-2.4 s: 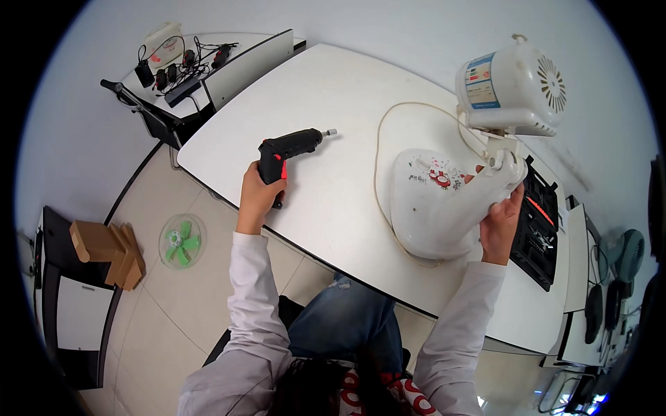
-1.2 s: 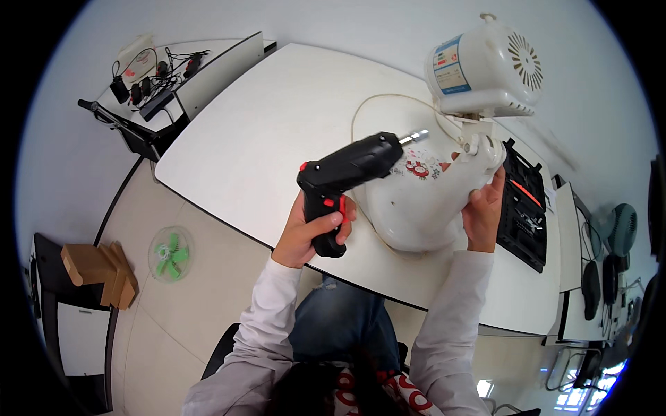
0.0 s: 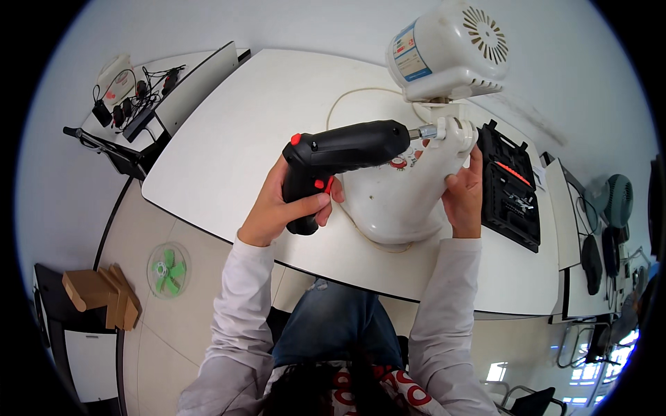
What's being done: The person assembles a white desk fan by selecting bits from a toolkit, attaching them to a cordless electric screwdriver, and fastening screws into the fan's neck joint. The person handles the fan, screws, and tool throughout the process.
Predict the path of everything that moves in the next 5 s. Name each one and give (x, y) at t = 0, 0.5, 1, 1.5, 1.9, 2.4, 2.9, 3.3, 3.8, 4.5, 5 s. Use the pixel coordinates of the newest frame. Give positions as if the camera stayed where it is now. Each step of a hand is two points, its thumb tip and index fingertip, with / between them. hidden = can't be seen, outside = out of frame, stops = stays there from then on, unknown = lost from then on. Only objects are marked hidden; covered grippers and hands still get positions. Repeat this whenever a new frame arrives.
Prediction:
black and red cordless screwdriver: (335, 150) (241, 169) (224, 184) (234, 190) (243, 191) (247, 193) (245, 194) (247, 195) (249, 197) (251, 199) (252, 205)
white desk fan body: (442, 146) (385, 138) (348, 136) stops
left hand: (329, 199)/(328, 148) (249, 221)/(245, 177) (237, 241)/(230, 195) (247, 245)/(238, 196) (254, 246)/(244, 197) (256, 248)/(252, 203) (256, 248)/(250, 205) (258, 250)/(253, 211) (261, 250)/(254, 207) (262, 254)/(255, 207) (263, 262)/(258, 216)
right hand: (443, 178)/(460, 132) (366, 180)/(401, 139) (324, 171)/(364, 131) (339, 175)/(366, 132) (343, 174)/(366, 132) (355, 170)/(362, 135) (368, 135)/(372, 128) (366, 139)/(372, 129) (367, 134)/(373, 128) (363, 141)/(370, 129) (374, 151)/(383, 136)

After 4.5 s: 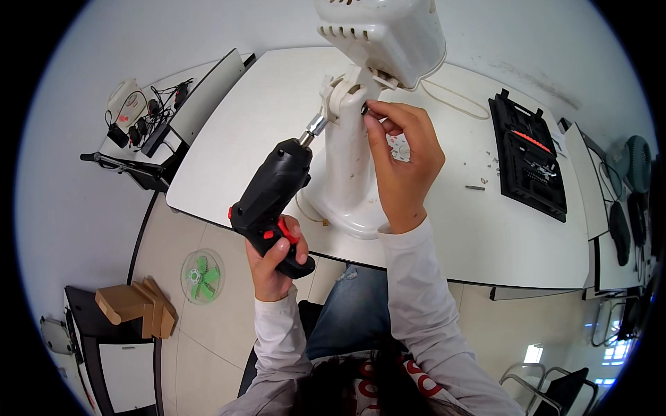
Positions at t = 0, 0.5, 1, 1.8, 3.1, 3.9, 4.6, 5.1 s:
black and red cordless screwdriver: (270, 190) (270, 195) (412, 229) (435, 198) (423, 191) (424, 188) (432, 176) (427, 181)
left hand: (285, 241)/(275, 198) (285, 249)/(278, 206) (406, 263)/(374, 234) (343, 136)/(303, 77) (346, 113)/(320, 65) (352, 109)/(319, 66) (348, 127)/(330, 68) (358, 121)/(326, 68)
right hand: (369, 120)/(372, 106) (382, 128)/(386, 112) (368, 305)/(420, 220) (456, 256)/(429, 201) (446, 246)/(421, 183) (453, 237)/(420, 180) (478, 209)/(416, 185) (462, 220)/(416, 188)

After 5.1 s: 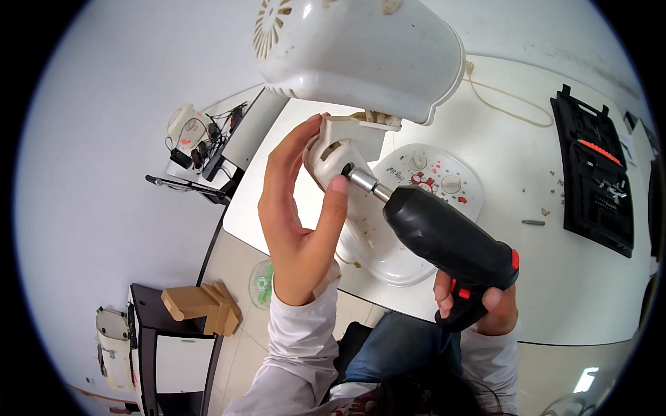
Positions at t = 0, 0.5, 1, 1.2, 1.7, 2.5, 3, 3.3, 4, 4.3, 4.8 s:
black and red cordless screwdriver: (452, 239) (448, 240) (440, 251) (439, 245) (438, 241) (470, 251) (554, 216) (633, 224) (603, 319) (578, 328) (565, 335)
small metal nut: (348, 171) hidden hidden hidden hidden hidden hidden hidden (592, 254) (592, 298) (574, 315)
left hand: (349, 182)/(307, 121) (331, 187)/(342, 173) (351, 208)/(360, 178) (340, 203)/(355, 173) (346, 184)/(354, 170) (356, 233)/(357, 212) (483, 305)/(504, 270) (552, 270)/(565, 247) (586, 260)/(590, 249) (584, 308)/(591, 287) (561, 322)/(573, 306)
right hand: (482, 296)/(443, 242) (491, 297)/(432, 244) (481, 302)/(418, 251) (475, 295)/(416, 246) (477, 289)/(417, 243) (514, 298)/(450, 267) (578, 248)/(537, 203) (642, 272)/(619, 204) (605, 349)/(600, 306) (590, 350)/(574, 310) (580, 355)/(557, 326)

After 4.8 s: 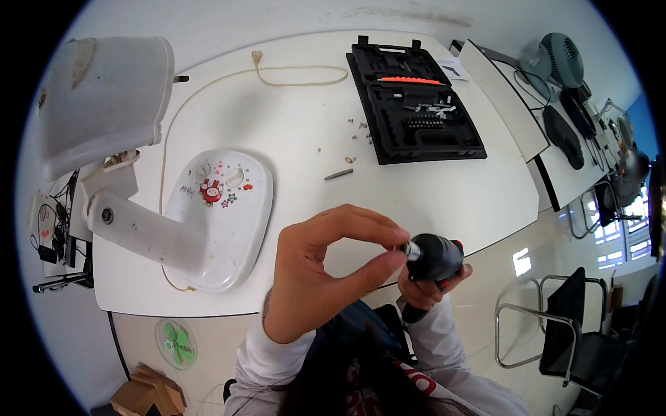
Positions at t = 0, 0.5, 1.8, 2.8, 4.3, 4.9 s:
black and red cordless screwdriver: (435, 259) (440, 276) (427, 278) (333, 244) (214, 238) (205, 237)
white desk fan body: (124, 220) (124, 220) (124, 220) (124, 220) (100, 212) (103, 210)
small metal nut: (403, 248) (394, 285) (388, 303) hidden hidden hidden
left hand: (391, 260)/(394, 239) (382, 297)/(387, 273) (377, 312)/(386, 284) (160, 311)/(127, 291) (117, 216)/(91, 182) (116, 222)/(98, 182)
right hand: (472, 266)/(416, 257) (476, 281)/(414, 261) (456, 273)/(401, 286) (410, 277)/(307, 247) (193, 309)/(252, 212) (183, 291)/(243, 208)

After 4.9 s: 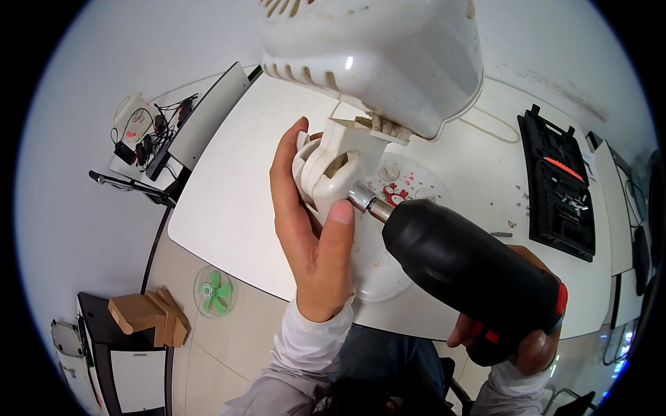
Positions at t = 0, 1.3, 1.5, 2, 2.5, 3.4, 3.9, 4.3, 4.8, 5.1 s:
left hand: (347, 198)/(297, 126) (324, 202)/(297, 125) (322, 202)/(298, 126) (323, 203)/(298, 126) (324, 200)/(298, 126) (323, 200)/(295, 124) (327, 198)/(298, 124) (327, 194)/(300, 124) (333, 201)/(303, 122) (332, 201)/(305, 122)
right hand: (545, 332)/(478, 247) (536, 345)/(480, 250) (534, 348)/(481, 250) (531, 351)/(482, 251) (522, 351)/(478, 252) (503, 352)/(473, 258) (494, 359)/(472, 262) (493, 357)/(472, 258) (505, 349)/(471, 261) (510, 348)/(470, 259)

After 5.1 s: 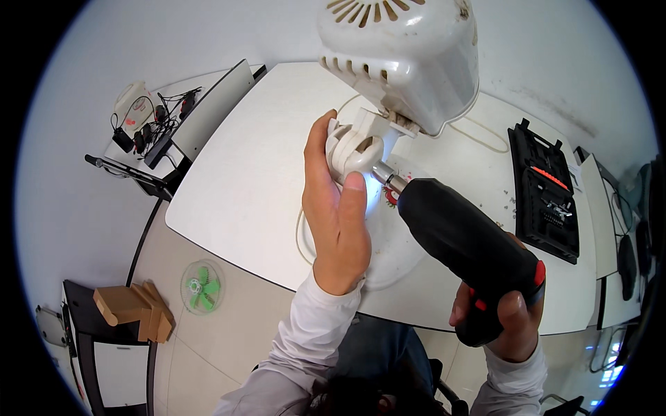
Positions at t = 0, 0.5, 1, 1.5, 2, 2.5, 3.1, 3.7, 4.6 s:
black and red cordless screwdriver: (471, 245) (470, 247) (471, 245) (470, 247) (469, 250) (470, 252) (467, 253) (474, 257) (474, 272)
left hand: (360, 176)/(329, 115) (363, 176)/(328, 114) (363, 175)/(328, 114) (360, 172)/(328, 115) (358, 172)/(325, 116) (359, 172)/(325, 114) (380, 196)/(294, 107) (376, 192)/(409, 171) (374, 208)/(411, 185)
right hand: (511, 298)/(466, 240) (508, 301)/(465, 241) (505, 300)/(466, 239) (504, 305)/(466, 238) (509, 311)/(463, 240) (509, 313)/(463, 245) (504, 314)/(459, 245) (511, 317)/(467, 250) (515, 331)/(467, 262)

